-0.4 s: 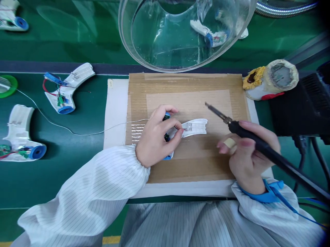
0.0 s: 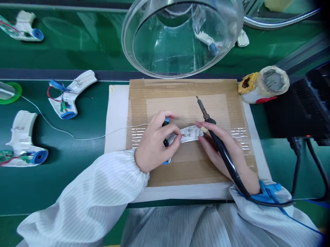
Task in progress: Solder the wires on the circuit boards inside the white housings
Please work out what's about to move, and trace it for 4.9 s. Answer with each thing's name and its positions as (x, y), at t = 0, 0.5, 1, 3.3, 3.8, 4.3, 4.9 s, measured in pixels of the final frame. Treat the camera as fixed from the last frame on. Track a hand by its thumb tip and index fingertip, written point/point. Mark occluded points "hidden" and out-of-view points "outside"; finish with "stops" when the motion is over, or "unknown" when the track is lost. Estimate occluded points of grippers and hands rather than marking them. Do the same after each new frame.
black soldering iron: (219, 144) (219, 147) (242, 148) hidden (244, 143) (220, 155) (228, 141)
white housing with circuit board: hidden hidden hidden (109, 52) (121, 153) (182, 147) (178, 140)
thin silver solder wire: (103, 137) (103, 137) (103, 137) (103, 137) (103, 137) (103, 137) (43, 143)
left hand: (176, 134)/(179, 138) (178, 132)/(180, 137) (178, 131)/(180, 136) (90, 44)/(87, 55) (76, 185)/(92, 185) (174, 135)/(177, 137) (160, 115)/(162, 114)
right hand: (200, 137)/(199, 123) (202, 138)/(201, 125) (228, 140)/(219, 138) unknown

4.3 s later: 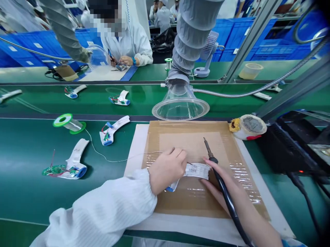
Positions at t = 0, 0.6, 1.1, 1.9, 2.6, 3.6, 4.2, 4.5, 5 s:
black soldering iron: (222, 184) (227, 170) (227, 169) (236, 165) (228, 178) (225, 176) (224, 175) (233, 178) (206, 164)
white housing with circuit board: (187, 171) (184, 165) (185, 165) (185, 160) (180, 164) (179, 164) (179, 164) (178, 163) (177, 161)
thin silver solder wire: (124, 161) (109, 157) (117, 159) (132, 148) (131, 151) (132, 152) (132, 152) (109, 152) (132, 155)
left hand: (180, 161)/(183, 163) (171, 145)/(173, 145) (164, 145)/(164, 148) (187, 171)/(188, 174) (178, 157)/(178, 161) (180, 155)/(180, 158) (178, 152)/(179, 155) (163, 135)/(165, 135) (177, 145)/(175, 148)
right hand: (206, 178)/(207, 160) (208, 171)/(209, 152) (207, 170)/(208, 149) (237, 163)/(229, 155) (218, 174)/(212, 171) unknown

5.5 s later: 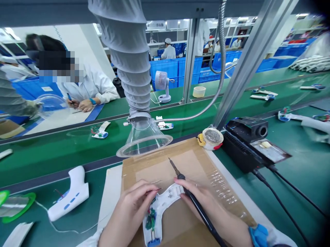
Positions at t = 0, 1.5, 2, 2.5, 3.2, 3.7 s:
black soldering iron: (192, 198) (208, 203) (196, 200) (196, 201) (205, 200) (198, 197)
white housing with circuit board: (162, 202) (170, 199) (170, 205) stops
left hand: (155, 190)/(160, 196) (163, 198)/(167, 201) (164, 202)/(167, 206) (164, 199)/(167, 204) stops
right hand: (185, 195)/(175, 182) (202, 198)/(197, 196) (185, 200)/(176, 187) (187, 200)/(180, 189) (199, 196)/(193, 196) (186, 205)/(180, 185)

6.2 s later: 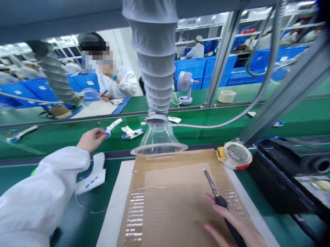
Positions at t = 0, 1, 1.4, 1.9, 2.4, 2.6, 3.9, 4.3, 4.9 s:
black soldering iron: (226, 213) (258, 197) (253, 199) (215, 221) (198, 219) (202, 218) (219, 239) (220, 236) hidden
white housing with circuit board: (111, 128) (158, 212) (158, 212) (158, 212) (158, 216) (161, 218) (166, 217) stops
thin silver solder wire: (111, 207) (111, 207) (111, 207) (164, 181) (168, 183) (173, 182) (109, 209) (110, 207) (111, 207)
right hand: (213, 223)/(211, 205) (238, 192)/(241, 172) (228, 196)/(235, 174) (195, 214)/(191, 195) (184, 214)/(175, 198) (188, 219)/(180, 199) (208, 230)/(200, 227) (207, 227)/(201, 223) unknown

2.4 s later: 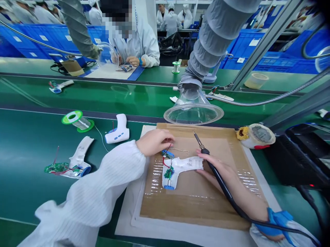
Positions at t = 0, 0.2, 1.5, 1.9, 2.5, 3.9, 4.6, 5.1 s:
black soldering iron: (216, 172) (219, 172) (238, 184) (238, 183) hidden (224, 174) (220, 175) (240, 181)
white housing with circuit board: (178, 167) (180, 169) (186, 168) (186, 167) (187, 167) (185, 165) (190, 166) (191, 165)
thin silver solder wire: (178, 150) (183, 150) (129, 158) (130, 157) (130, 157) (135, 156) stops
left hand: (172, 146)/(173, 145) (177, 147)/(177, 147) (183, 160)/(183, 162) (184, 161)/(184, 163) (186, 158)/(185, 159) (182, 155)/(188, 156) (186, 160)/(188, 163) (188, 162)/(190, 165)
right hand: (201, 169)/(196, 156) (203, 173)/(200, 158) (227, 179)/(219, 176) (226, 177)/(219, 175) unknown

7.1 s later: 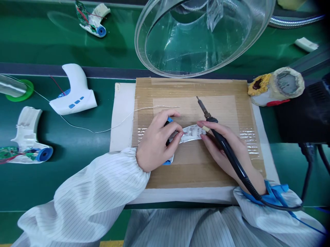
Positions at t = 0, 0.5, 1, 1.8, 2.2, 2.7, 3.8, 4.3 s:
black soldering iron: (223, 143) (219, 145) (248, 152) (254, 142) (246, 149) (230, 141) (238, 146) hidden
white housing with circuit board: (184, 134) (185, 137) (184, 138) (185, 138) (185, 138) (185, 137) (145, 147) (43, 27)
left hand: (179, 132)/(181, 136) (181, 133)/(182, 138) (180, 133)/(183, 137) (180, 133)/(182, 137) (181, 133)/(182, 137) (180, 133)/(182, 137) (146, 133)/(140, 125) (77, 76)/(58, 73)
right hand: (203, 137)/(202, 124) (201, 139)/(197, 127) (238, 145)/(227, 143) (258, 140)/(240, 131) (237, 142)/(226, 141) (210, 142)/(211, 126) (210, 159)/(219, 148) unknown

